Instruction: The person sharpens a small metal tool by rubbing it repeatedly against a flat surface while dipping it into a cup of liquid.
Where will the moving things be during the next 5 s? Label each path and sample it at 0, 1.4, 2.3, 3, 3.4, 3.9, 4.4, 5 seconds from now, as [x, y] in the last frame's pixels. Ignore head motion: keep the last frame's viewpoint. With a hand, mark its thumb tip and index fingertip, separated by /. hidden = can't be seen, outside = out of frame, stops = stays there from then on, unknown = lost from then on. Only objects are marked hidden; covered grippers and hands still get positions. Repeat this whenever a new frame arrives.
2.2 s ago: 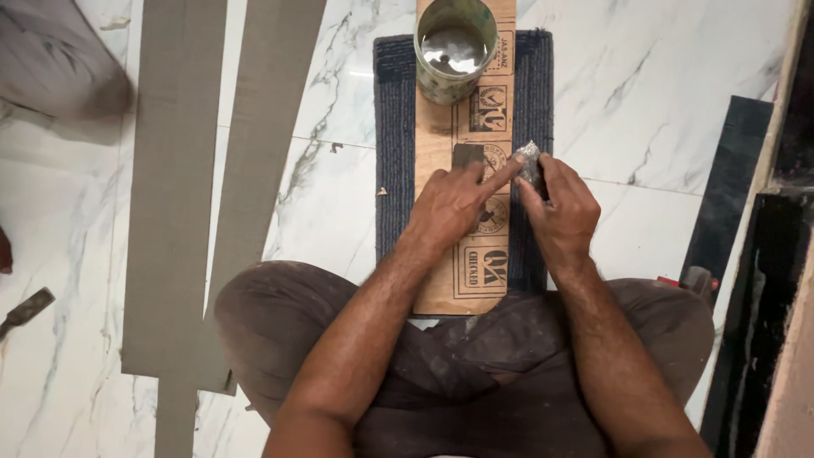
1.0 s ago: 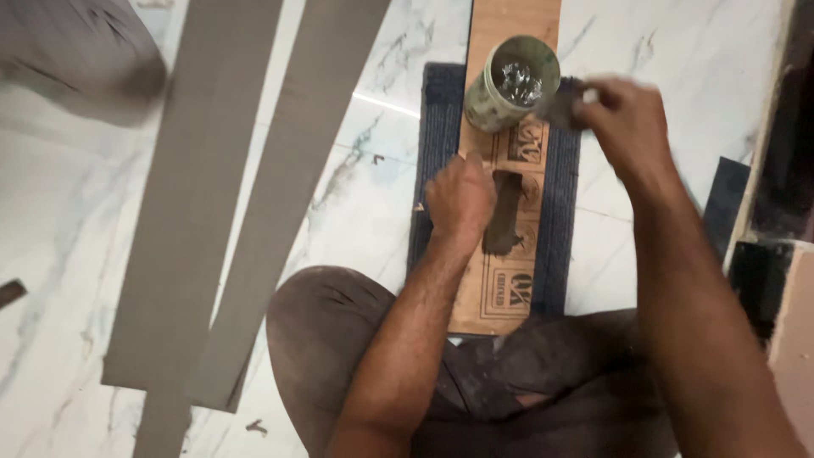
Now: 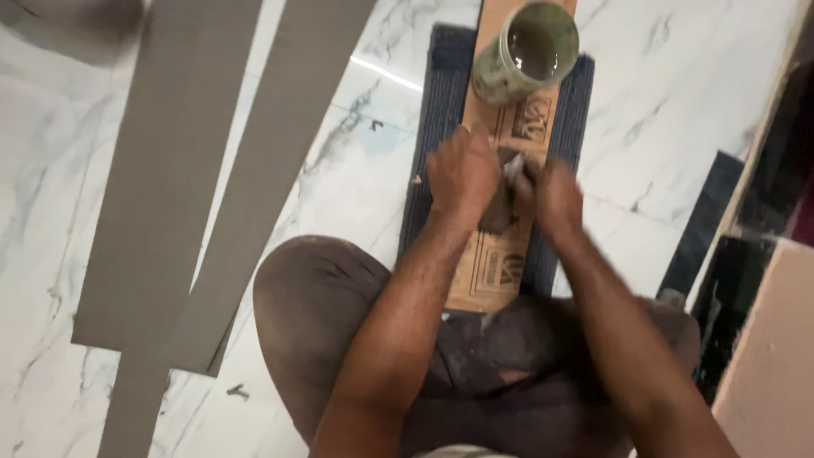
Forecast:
small flat metal blade: [516, 172] [497, 205] [551, 159] [590, 183] [587, 186] [589, 186] [599, 184] [527, 183]
left hand: [486, 146]/[479, 140] [478, 159]/[498, 132] [484, 165]/[506, 126] [530, 203]/[590, 174] [540, 185]/[594, 168] [543, 188]/[593, 169] [538, 193]/[586, 176] [530, 117]/[504, 116]
right hand: [514, 188]/[526, 177] [496, 200]/[510, 189] [542, 171]/[564, 153] [574, 196]/[611, 175] [572, 199]/[608, 178] [576, 197]/[611, 177] [586, 195]/[618, 176] [523, 197]/[534, 181]

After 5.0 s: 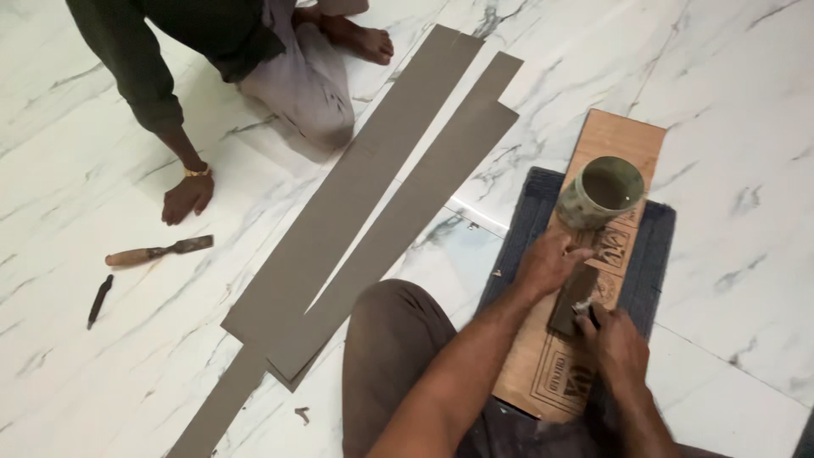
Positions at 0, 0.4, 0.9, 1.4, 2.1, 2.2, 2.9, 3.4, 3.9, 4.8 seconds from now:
small flat metal blade: [585, 309] [600, 309] [576, 297] [568, 326] [579, 276] [576, 288] [583, 296] [589, 280] stops
left hand: [588, 253]/[569, 252] [590, 260]/[564, 247] [565, 255]/[555, 253] [562, 243]/[548, 255] [559, 241]/[551, 250] [560, 239]/[550, 246] [555, 253]/[550, 256] [570, 261]/[558, 260] [565, 256]/[558, 255] [572, 257]/[564, 251]
right hand: [580, 319]/[592, 311] [590, 317]/[606, 317] [573, 308]/[586, 310] [568, 326]/[583, 323] [575, 286]/[592, 292] [571, 300]/[591, 306] [579, 311]/[592, 307] [584, 290]/[606, 294] [582, 302]/[595, 295] [587, 300]/[603, 301]

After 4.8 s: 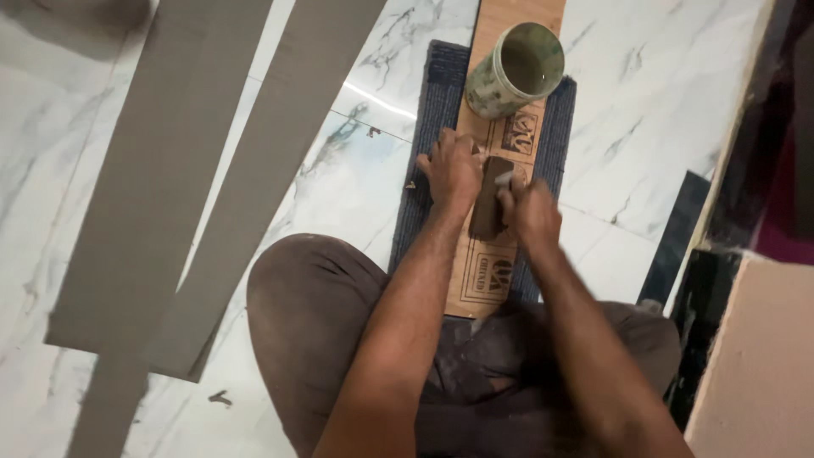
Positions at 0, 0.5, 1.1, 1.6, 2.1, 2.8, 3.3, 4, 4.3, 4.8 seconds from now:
small flat metal blade: [505, 182] [502, 207] [479, 232] [483, 226] [492, 201] [488, 224] [482, 217] [493, 172] [480, 208] [492, 190]
left hand: [483, 155]/[474, 148] [458, 115]/[464, 132] [473, 113]/[474, 140] [482, 128]/[476, 145] [480, 127]/[468, 156] [488, 137]/[472, 142] [474, 112]/[461, 126] [482, 135]/[458, 145] [472, 133]/[461, 137] [480, 146]/[460, 132]
right hand: [501, 201]/[516, 196] [498, 215]/[509, 207] [479, 233]/[493, 224] [486, 228]/[498, 222] [486, 229]/[503, 212] [488, 228]/[497, 213] [481, 222]/[491, 209] [489, 189]/[498, 189] [477, 214]/[488, 206] [486, 206]/[497, 205]

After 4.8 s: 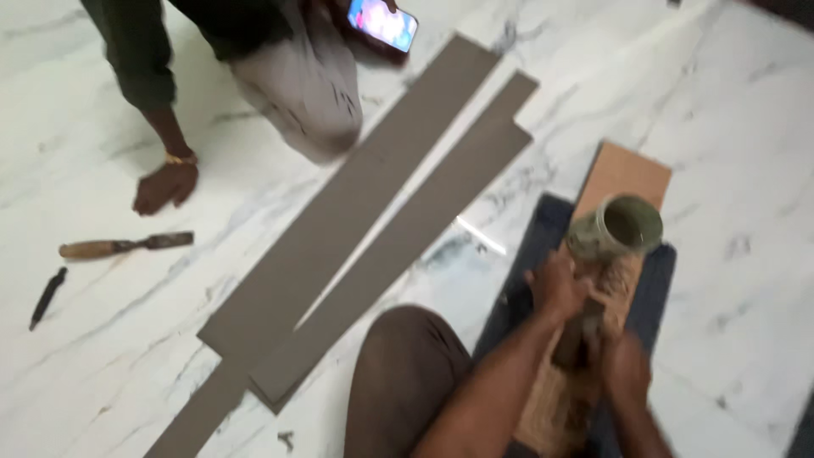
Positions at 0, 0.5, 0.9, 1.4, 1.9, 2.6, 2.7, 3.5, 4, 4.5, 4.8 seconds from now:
small flat metal blade: [593, 331] [599, 320] [588, 345] [593, 344] [599, 322] [578, 369] [589, 371] [575, 377] [586, 369] [594, 369] [595, 348]
left hand: [588, 286]/[570, 271] [589, 281]/[575, 271] [586, 275]/[577, 272] [579, 294]/[571, 289] [581, 282]/[572, 292] [588, 297]/[577, 288] [589, 299]/[577, 287] [596, 293]/[576, 288] [587, 293]/[579, 290] [593, 296]/[576, 287] [592, 293]/[575, 283]
right hand: [585, 344]/[596, 348] [592, 332]/[604, 334] [586, 353]/[598, 348] [588, 362]/[602, 363] [592, 340]/[608, 342] [577, 380]/[588, 367] [583, 368]/[593, 357] [574, 386]/[587, 371] [587, 373]/[596, 363] [589, 358]/[602, 361] [591, 353]/[603, 349]

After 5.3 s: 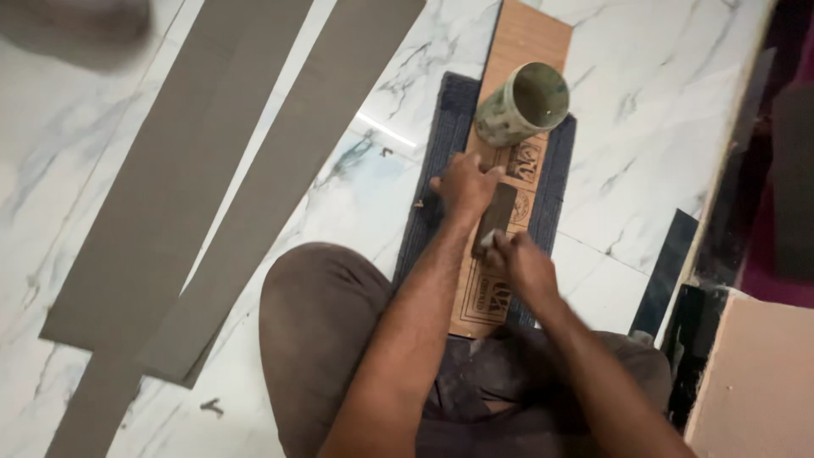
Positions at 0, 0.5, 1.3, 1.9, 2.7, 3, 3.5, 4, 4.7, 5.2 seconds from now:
small flat metal blade: [490, 240] [485, 244] [506, 214] [488, 242] [496, 226] [509, 193] [508, 196] [508, 192] [486, 240] [491, 237]
right hand: [495, 247]/[502, 233] [489, 249]/[498, 236] [503, 226]/[514, 217] [491, 251]/[498, 234] [497, 232]/[505, 225] [506, 213]/[521, 215] [504, 206]/[517, 206] [503, 204]/[516, 202] [487, 245]/[497, 231] [494, 243]/[501, 231]

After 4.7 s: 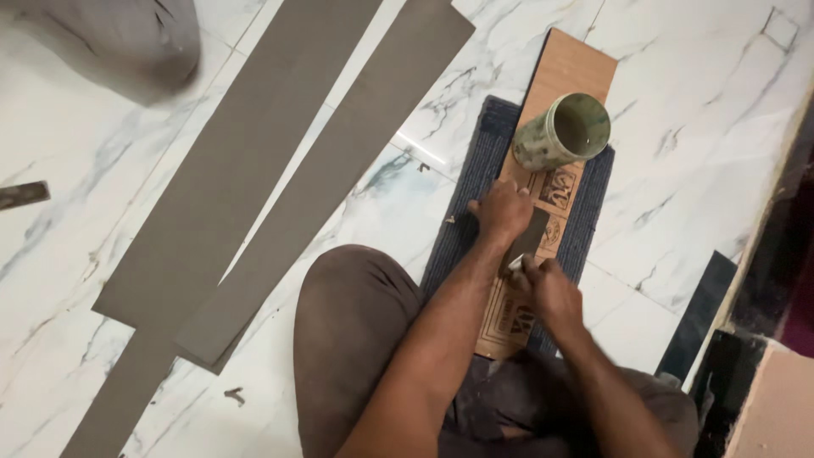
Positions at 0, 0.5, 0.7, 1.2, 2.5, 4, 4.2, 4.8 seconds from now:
small flat metal blade: [519, 265] [525, 262] [544, 229] [544, 240] [538, 224] [529, 236] [515, 264] [531, 233]
left hand: [525, 190]/[517, 192] [541, 199]/[520, 189] [536, 198]/[520, 185] [533, 187]/[522, 186] [523, 181]/[513, 190] [527, 187]/[516, 182] [524, 182]/[513, 189] [516, 176]/[503, 183]
right hand: [520, 269]/[531, 257] [527, 268]/[535, 258] [539, 242]/[549, 240] [539, 249]/[547, 245] [532, 237]/[545, 232] [528, 246]/[537, 238] [518, 268]/[528, 254] [527, 247]/[537, 238]

